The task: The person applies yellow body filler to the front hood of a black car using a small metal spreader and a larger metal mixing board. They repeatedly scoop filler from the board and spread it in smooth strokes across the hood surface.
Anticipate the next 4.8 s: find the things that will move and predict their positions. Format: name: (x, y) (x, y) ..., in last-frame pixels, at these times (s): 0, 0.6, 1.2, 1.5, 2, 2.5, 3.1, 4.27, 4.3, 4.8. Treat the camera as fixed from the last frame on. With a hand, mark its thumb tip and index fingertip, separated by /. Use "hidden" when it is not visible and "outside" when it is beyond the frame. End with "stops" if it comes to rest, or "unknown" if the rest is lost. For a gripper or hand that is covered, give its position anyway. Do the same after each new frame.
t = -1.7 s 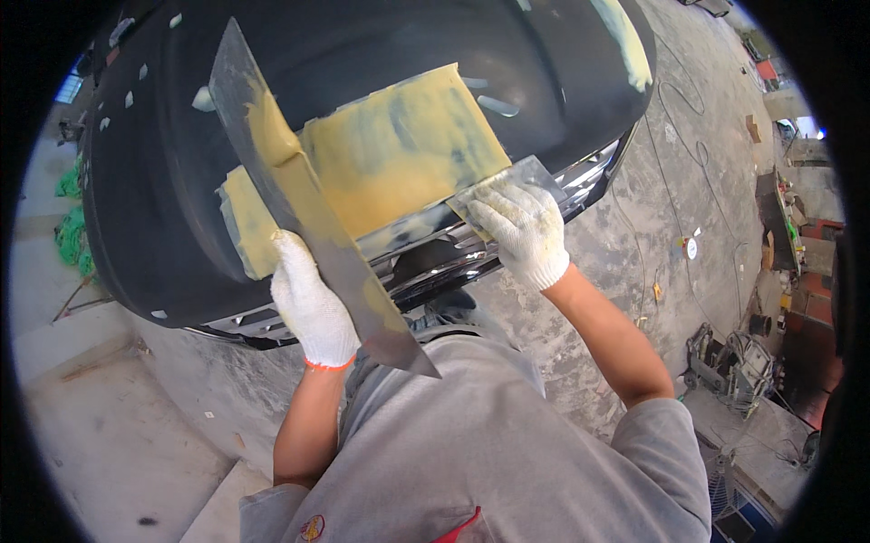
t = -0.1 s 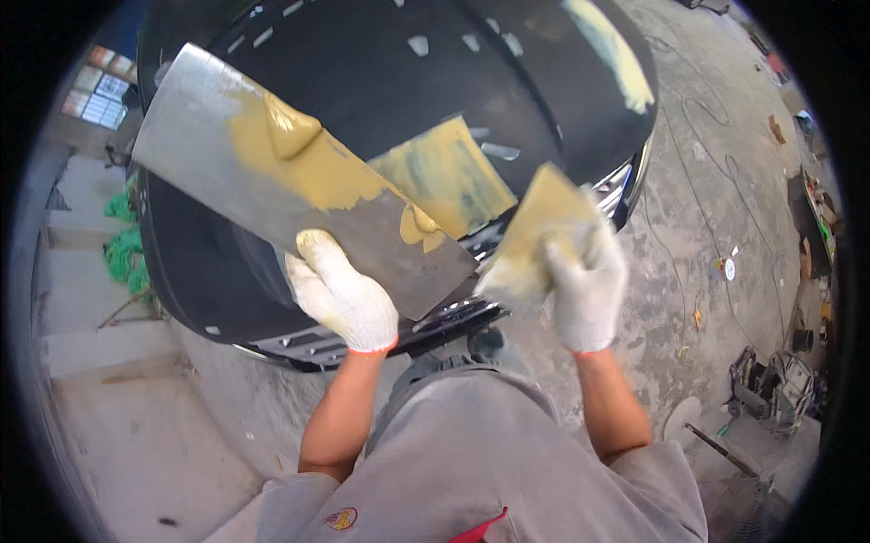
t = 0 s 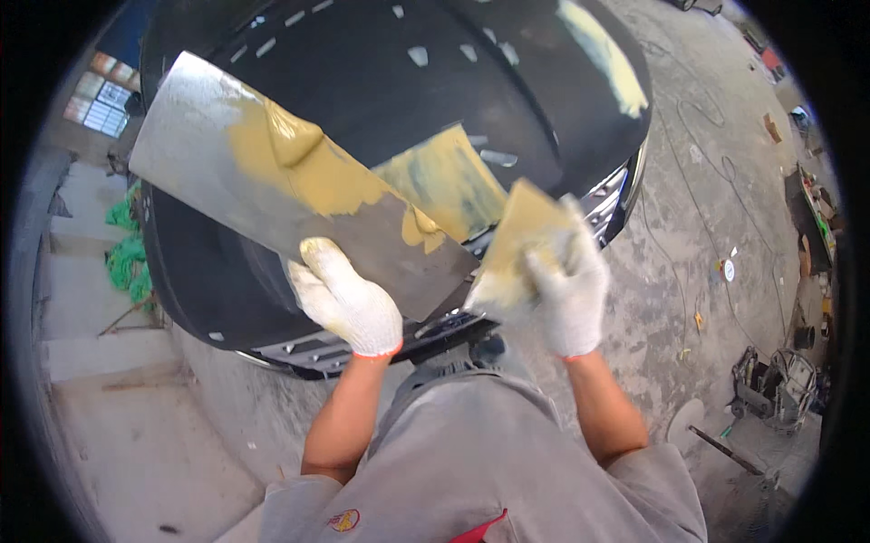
large metal mixing board: (302, 190) (319, 308) (268, 364) (281, 375) (240, 402) (243, 371) (236, 305) stops
small metal spreader: (523, 251) (324, 340) (353, 455) (313, 496) (315, 487) (310, 454) (383, 322) (356, 317) (357, 318) (367, 313)
left hand: (307, 240)/(322, 228) (337, 390)/(345, 371) (282, 412)/(305, 400) (298, 426)/(315, 406) (257, 449)/(271, 416) (256, 424)/(269, 400) (204, 316)/(227, 299) (198, 298)/(224, 304) stops
right hand: (526, 254)/(560, 207) (319, 363)/(341, 255) (353, 473)/(362, 446) (319, 511)/(320, 488) (346, 492)/(303, 498) (331, 463)/(302, 455) (380, 335)/(360, 319) (346, 342)/(326, 327) (346, 345)/(327, 329) (362, 331)/(338, 320)

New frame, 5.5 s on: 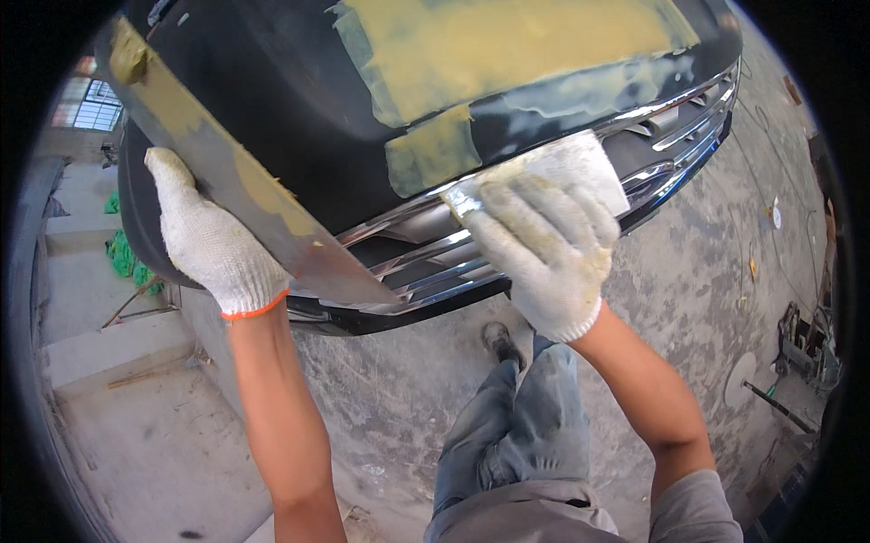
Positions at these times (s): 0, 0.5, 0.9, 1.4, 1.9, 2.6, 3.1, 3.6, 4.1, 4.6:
large metal mixing board: (234, 176) (253, 157) (237, 165) (223, 167) (212, 168) (201, 163) (188, 152) (182, 153) stops
small metal spreader: (536, 193) (531, 136) (546, 189) (557, 127) (577, 173) (571, 142) (608, 135) (592, 125) (616, 145) (601, 114)
left hand: (153, 161)/(206, 167) (167, 136)/(222, 111) (161, 145)/(213, 150) (158, 149)/(210, 162) (155, 145)/(210, 164) (158, 143)/(211, 173) (155, 145)/(209, 165) (152, 146)/(203, 175) stops
right hand: (498, 248)/(472, 218) (499, 191)/(462, 151) (510, 242)/(484, 212) (519, 174)/(501, 134) (541, 224)/(524, 192) (532, 190)/(518, 161) (567, 176)/(564, 143) (550, 168)/(539, 138) (569, 181)/(571, 155) (557, 159)/(548, 126)

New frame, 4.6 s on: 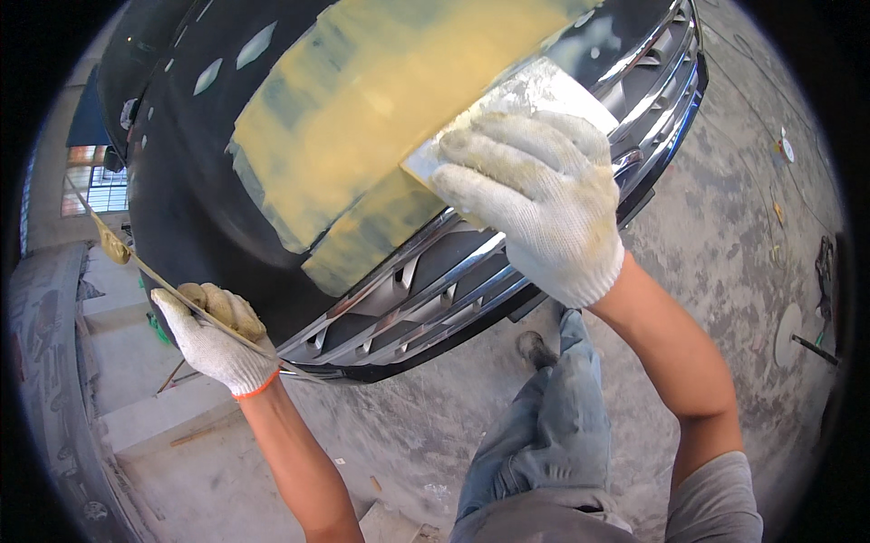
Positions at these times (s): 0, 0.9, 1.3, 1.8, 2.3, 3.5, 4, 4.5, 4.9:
large metal mixing board: (173, 289) (166, 286) (165, 288) (167, 258) (167, 268) stops
small metal spreader: (511, 141) (551, 108) (552, 148) (567, 125) (547, 144) (582, 134) (586, 85) (582, 129) (616, 95)
left hand: (151, 295)/(194, 302) (151, 296)/(196, 303) (151, 300)/(194, 305) (149, 267)/(198, 288) (150, 272)/(197, 290) (154, 283)/(195, 296) (152, 278)/(196, 289) (159, 287)/(193, 296) (155, 285)/(192, 295)
right hand: (480, 207)/(447, 185) (518, 164)/(499, 139) (517, 204)/(498, 188) (529, 187)/(513, 153) (512, 211)/(488, 182) (552, 196)/(540, 172) (564, 142)/(539, 111) (549, 186)/(537, 161) (591, 144)/(583, 115)

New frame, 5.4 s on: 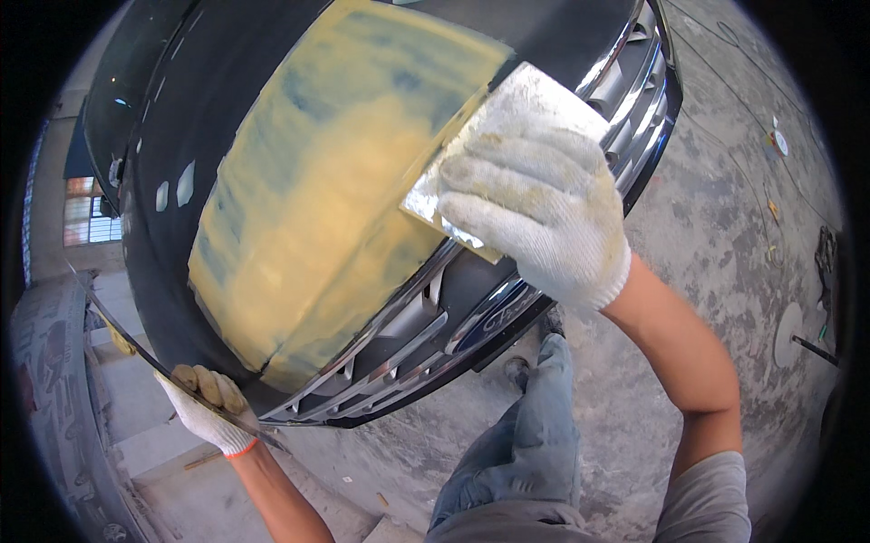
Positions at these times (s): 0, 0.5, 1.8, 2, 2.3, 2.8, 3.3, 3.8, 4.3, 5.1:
large metal mixing board: (160, 367) (149, 400) (227, 387) (270, 401) (328, 408) (348, 416) (358, 420) (348, 335) (338, 377) (347, 380)
small metal spreader: (506, 163) (527, 215) (529, 402) (592, 152) (544, 127) (539, 170) (653, 67) (580, 351) (606, 203) (576, 239)
left hand: (160, 380)/(189, 387) (167, 410)/(195, 426) (229, 453)/(253, 418) (258, 455)/(273, 428) (328, 462)/(325, 444) (350, 470)/(342, 451) (357, 483)/(358, 455) (350, 415)/(348, 391) (313, 439)/(310, 410) (330, 438)/(317, 416)
right hand: (478, 228)/(451, 212) (497, 278)/(475, 260) (544, 417)/(503, 384) (607, 170)/(568, 129) (527, 193)/(478, 163) (528, 235)/(481, 213) (644, 129)/(636, 75) (609, 374)/(572, 351) (602, 166)/(595, 163) (564, 210)/(557, 188)

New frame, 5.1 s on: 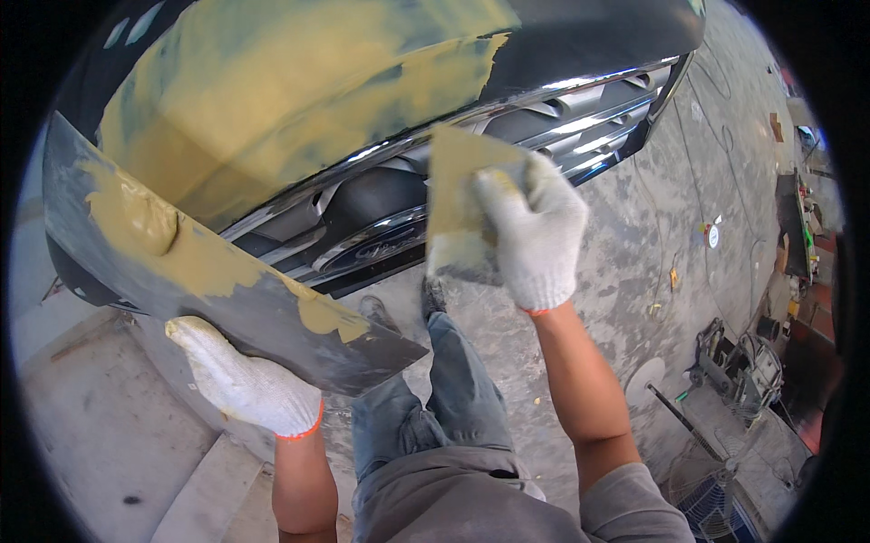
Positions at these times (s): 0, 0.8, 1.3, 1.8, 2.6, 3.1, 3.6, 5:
large metal mixing board: (215, 271) (224, 275) (227, 278) (229, 276) (236, 271) stops
small metal spreader: (483, 206) (464, 209) (481, 203) (523, 185) (520, 187) (516, 182) (487, 188) (452, 202)
left hand: (186, 332)/(178, 305) (195, 336)/(184, 310) (193, 342)/(195, 307) (192, 343)/(191, 311) (201, 335)/(196, 304) (199, 343)/(195, 313) (204, 342)/(193, 312) (204, 331)/(195, 306)
right hand: (484, 176)/(486, 156) (480, 162)/(483, 148) (476, 161)/(483, 146) (532, 145)/(528, 137) (521, 143)/(518, 137) (524, 142)/(521, 131) (490, 154)/(499, 142) (472, 162)/(476, 144)

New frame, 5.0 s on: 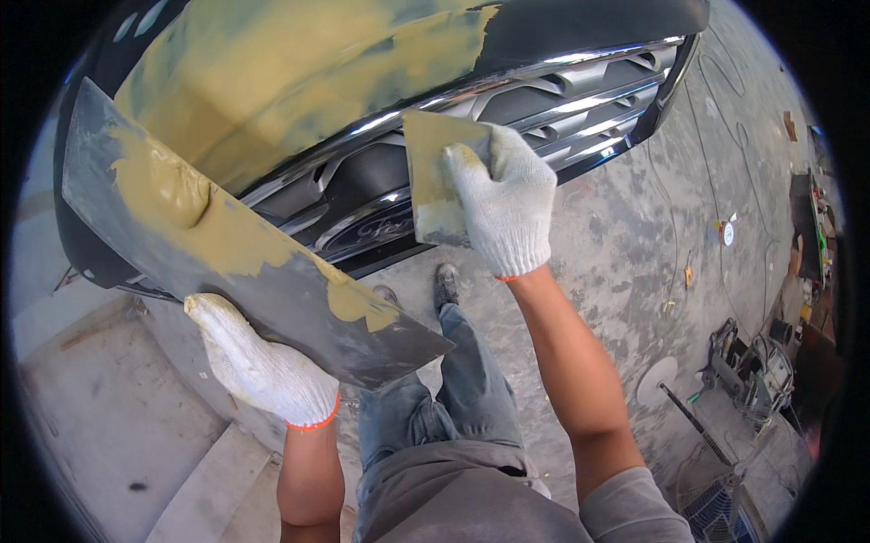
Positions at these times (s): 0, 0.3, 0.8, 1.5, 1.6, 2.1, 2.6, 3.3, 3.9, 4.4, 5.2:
large metal mixing board: (238, 248) (235, 249) (232, 241) (233, 230) (231, 231) (228, 228) (215, 232) (86, 344) (164, 205) (189, 286) (183, 259)
small metal spreader: (455, 179) (478, 170) (496, 164) (507, 159) (524, 150) (535, 157) (438, 208) outside (520, 479) (554, 66) (529, 70)
left hand: (203, 305)/(198, 282) (203, 307)/(194, 285) (196, 298)/(200, 271) (199, 291)/(192, 268) (199, 293)/(194, 268) (192, 287)/(192, 263) (181, 291)/(196, 266) (163, 465)/(198, 391) (183, 393)/(222, 308) (170, 351)/(171, 317) (168, 329)/(166, 294)
right hand: (474, 138)/(479, 122) (497, 132)/(501, 122) (507, 129)/(512, 123) (522, 123)/(528, 113) (516, 124)/(519, 114) (526, 119)/(527, 113) (442, 182)/(449, 161) outside (563, 471)/(562, 489) (516, 105)/(494, 56) (491, 110)/(465, 66)

